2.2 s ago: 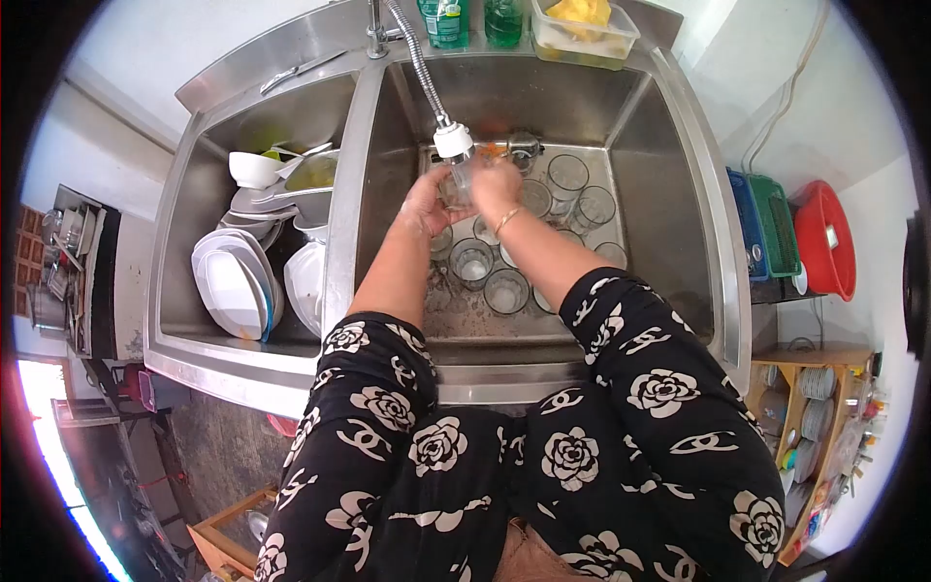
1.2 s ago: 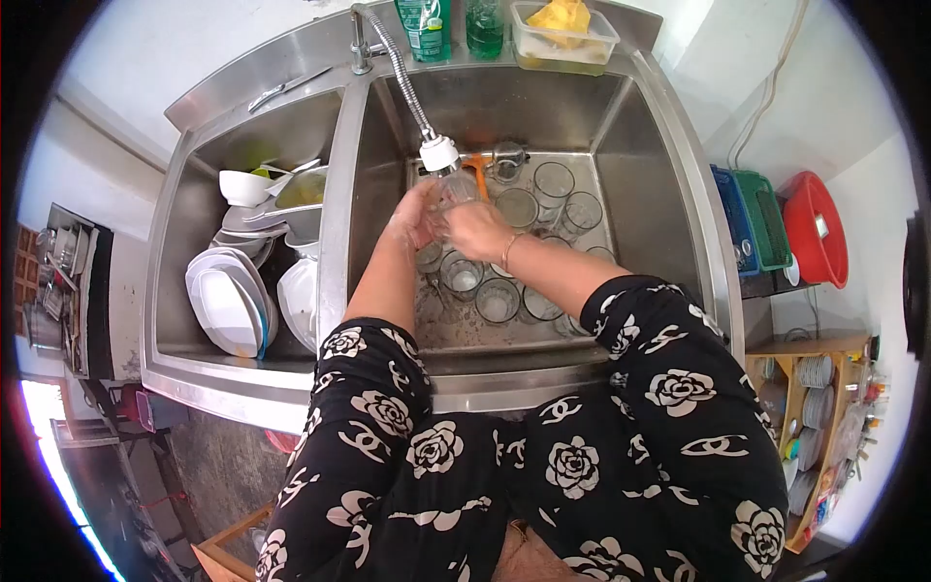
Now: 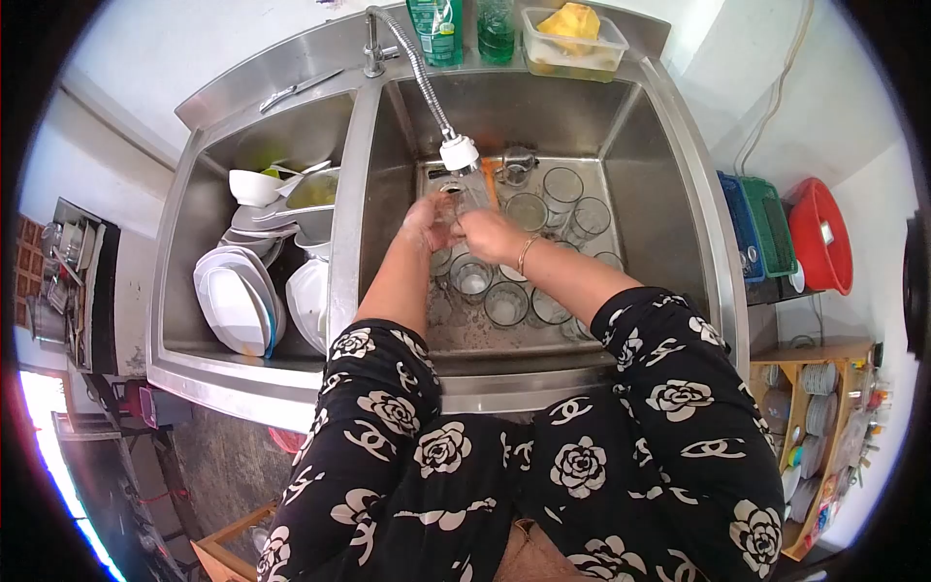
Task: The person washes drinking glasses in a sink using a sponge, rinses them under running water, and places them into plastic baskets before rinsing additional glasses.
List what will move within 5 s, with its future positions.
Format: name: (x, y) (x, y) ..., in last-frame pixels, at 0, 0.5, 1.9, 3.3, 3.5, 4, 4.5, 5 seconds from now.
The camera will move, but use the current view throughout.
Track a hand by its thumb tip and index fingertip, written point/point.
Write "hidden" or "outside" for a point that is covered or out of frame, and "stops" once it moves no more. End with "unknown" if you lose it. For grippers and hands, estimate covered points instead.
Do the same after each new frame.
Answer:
clear glass mug with handle: (451, 212) (465, 214) (457, 198) (461, 204) (470, 206) (475, 212) (595, 147) (612, 116)
left hand: (447, 196)/(459, 199) (459, 181)/(477, 195) (449, 186)/(465, 192) (448, 190)/(469, 191) (456, 186)/(473, 188) (467, 191)/(486, 193) stops
right hand: (460, 242)/(460, 234) (460, 176)/(463, 191) (436, 217)/(451, 215) (464, 228)/(465, 223) (471, 237)/(478, 231) (474, 227)/(485, 221) (601, 113)/(610, 131) (621, 87)/(624, 110)

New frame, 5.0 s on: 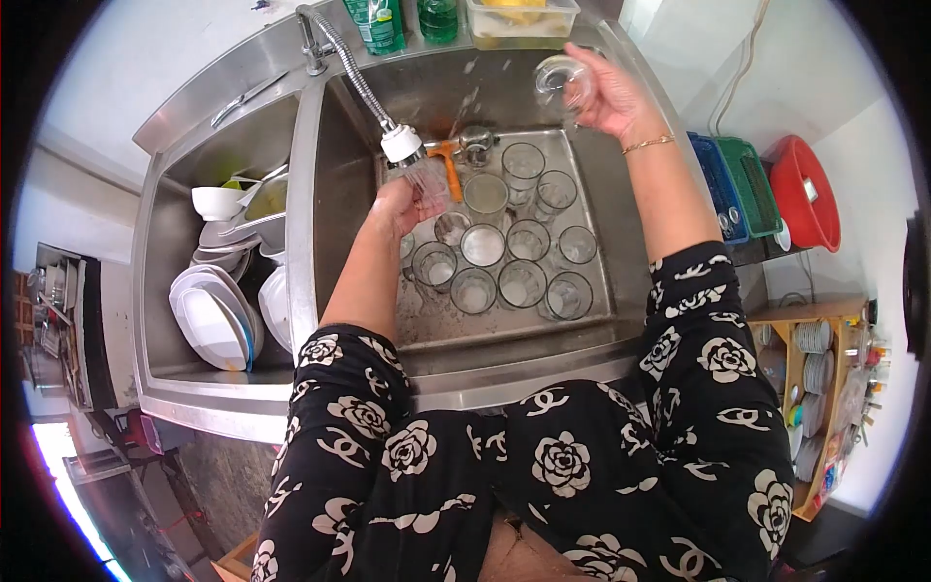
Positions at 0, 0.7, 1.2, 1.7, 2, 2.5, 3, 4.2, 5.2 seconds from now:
clear glass mug with handle: (561, 83) (408, 188) (424, 198) (412, 196) (411, 189) (419, 205) (435, 204) (414, 189) (408, 205)
left hand: (418, 174)/(436, 176) (389, 167)/(413, 170) (407, 173)/(437, 181) (394, 171)/(414, 173) (384, 178)/(402, 175) (413, 186)/(431, 192) (434, 167)/(448, 180) (396, 167)/(415, 165) (388, 181)/(413, 192)
right hand: (569, 51)/(575, 75) (390, 199)/(399, 200) (414, 210)/(417, 206) (403, 213)/(399, 208) (392, 224)/(386, 208) (437, 237)/(441, 229) (443, 157)/(442, 180) (421, 161)/(428, 167) (424, 224)/(422, 218)

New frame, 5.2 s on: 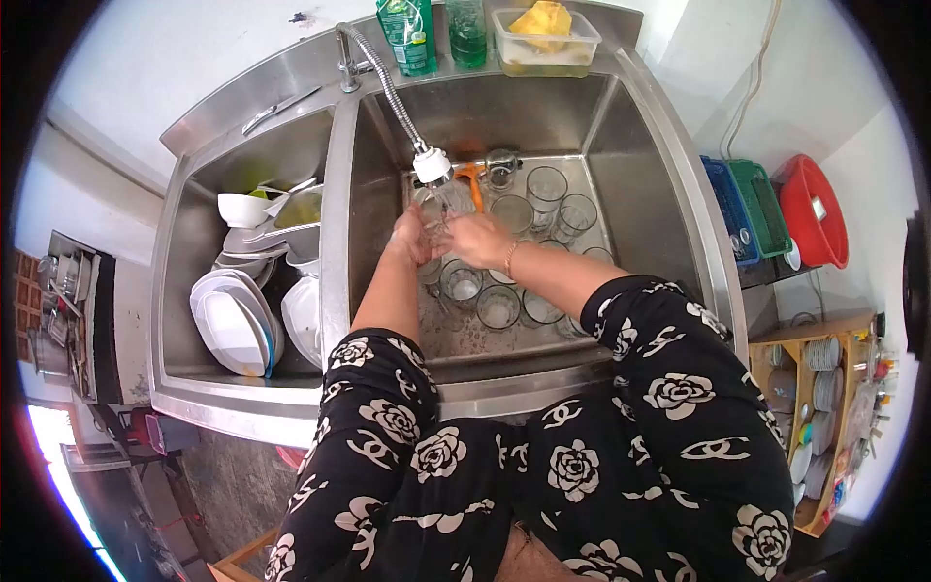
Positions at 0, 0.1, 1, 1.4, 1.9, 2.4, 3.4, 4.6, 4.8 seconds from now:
clear glass mug with handle: (436, 223) (433, 221) (449, 219) (453, 219) (445, 216) (453, 224) (452, 218) (483, 219) (489, 216)
left hand: (417, 199)/(441, 211) (420, 197)/(443, 198) (440, 198)/(455, 203) (444, 202)/(458, 210) (430, 203)/(453, 205) (436, 202)/(453, 209) (445, 194)/(462, 203) (484, 208)/(499, 216) (487, 207)/(500, 220)
right hand: (453, 241)/(450, 236) (434, 238)/(427, 235) (463, 250)/(466, 244) (472, 256)/(459, 243) (445, 250)/(428, 236) (445, 252)/(442, 239) (459, 182)/(467, 193) (475, 241)/(494, 197) (481, 244)/(505, 206)

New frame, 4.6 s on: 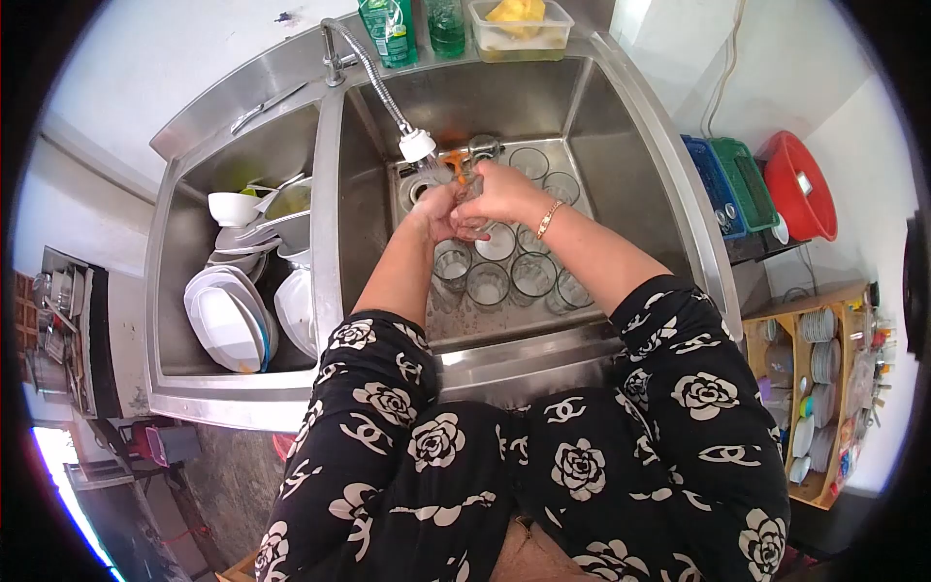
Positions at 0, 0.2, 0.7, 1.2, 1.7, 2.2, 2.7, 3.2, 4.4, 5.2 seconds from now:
clear glass mug with handle: (468, 196) (474, 192) (495, 198) (511, 202) (539, 196) (547, 188) (560, 189) (569, 179) (599, 162) (799, 180)
left hand: (469, 186)/(484, 194) (472, 185)/(485, 197) (485, 184)/(497, 215) (499, 189)/(507, 217) (529, 179)/(530, 209) (546, 167)/(537, 189) (545, 181)/(549, 188) (543, 175)/(539, 183) (524, 177)/(512, 163) (723, 187)/(717, 175)
right hand: (462, 215)/(479, 174) (468, 216)/(489, 180) (483, 228)/(511, 186) (515, 244)/(531, 199) (554, 238)/(556, 179) (560, 220)/(565, 171) (576, 229)/(574, 177) (574, 214)/(567, 165) (606, 192)/(602, 145) (819, 181)/(797, 177)

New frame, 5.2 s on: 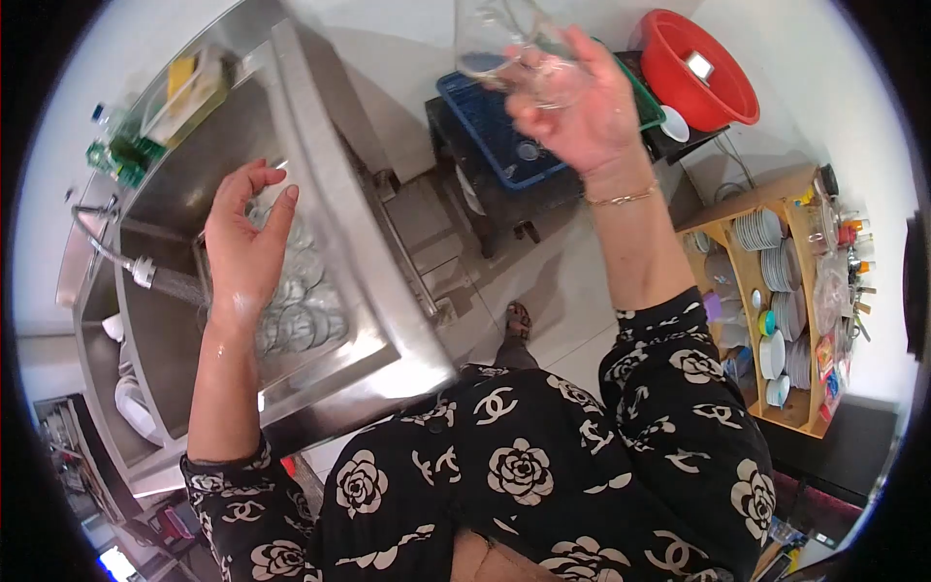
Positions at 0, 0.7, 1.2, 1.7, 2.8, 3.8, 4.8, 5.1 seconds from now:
clear glass mug with handle: (516, 55) (635, 99) (614, 110) (607, 116) (601, 121) hidden hidden hidden
left hand: (296, 193)/(286, 179) (590, 148)/(586, 139) (615, 146)/(617, 131) (614, 159)/(617, 137) (610, 157)/(615, 145) (480, 66)/(472, 62) (160, 318)/(169, 316) (158, 317)/(166, 317)
right hand: (576, 31)/(511, 54) (633, 110)/(646, 94) (615, 126)/(619, 106) (609, 129)/(611, 112) (606, 133)/(606, 115) (491, 62)/(497, 76) (192, 348)/(193, 331) (220, 346)/(228, 341)

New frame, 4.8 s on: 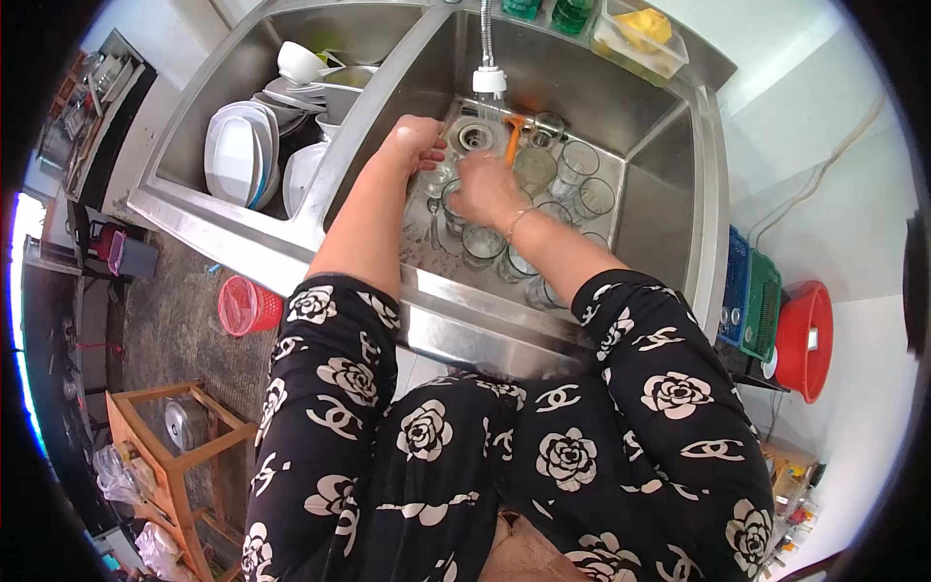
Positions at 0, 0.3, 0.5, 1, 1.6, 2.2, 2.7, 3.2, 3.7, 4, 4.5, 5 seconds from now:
tall clear drinking glass: (455, 212) (459, 212) (467, 188) (481, 159) (472, 123) (487, 131) (486, 138) (490, 138) (483, 136) (485, 134) (476, 158) (475, 128)
left hand: (443, 125)/(441, 133) (452, 125)/(442, 130) (433, 117)/(424, 121) (441, 128)/(435, 134) (446, 83)/(465, 105) (481, 105)/(492, 113) (480, 114)/(491, 124) (475, 112)/(488, 120) (469, 119)/(483, 127) (472, 110)/(486, 118) (492, 132)/(498, 150) (478, 118)/(493, 132)
right hand: (454, 188)/(468, 178) (455, 212)/(459, 214) (463, 197)/(466, 198) (486, 126)/(494, 137) (504, 119)/(501, 132) (465, 131)/(468, 131) (476, 157)/(477, 146) (460, 146)/(450, 135) (474, 165)/(463, 149) (476, 161)/(464, 140) (487, 123)/(496, 141) (474, 118)/(483, 121)

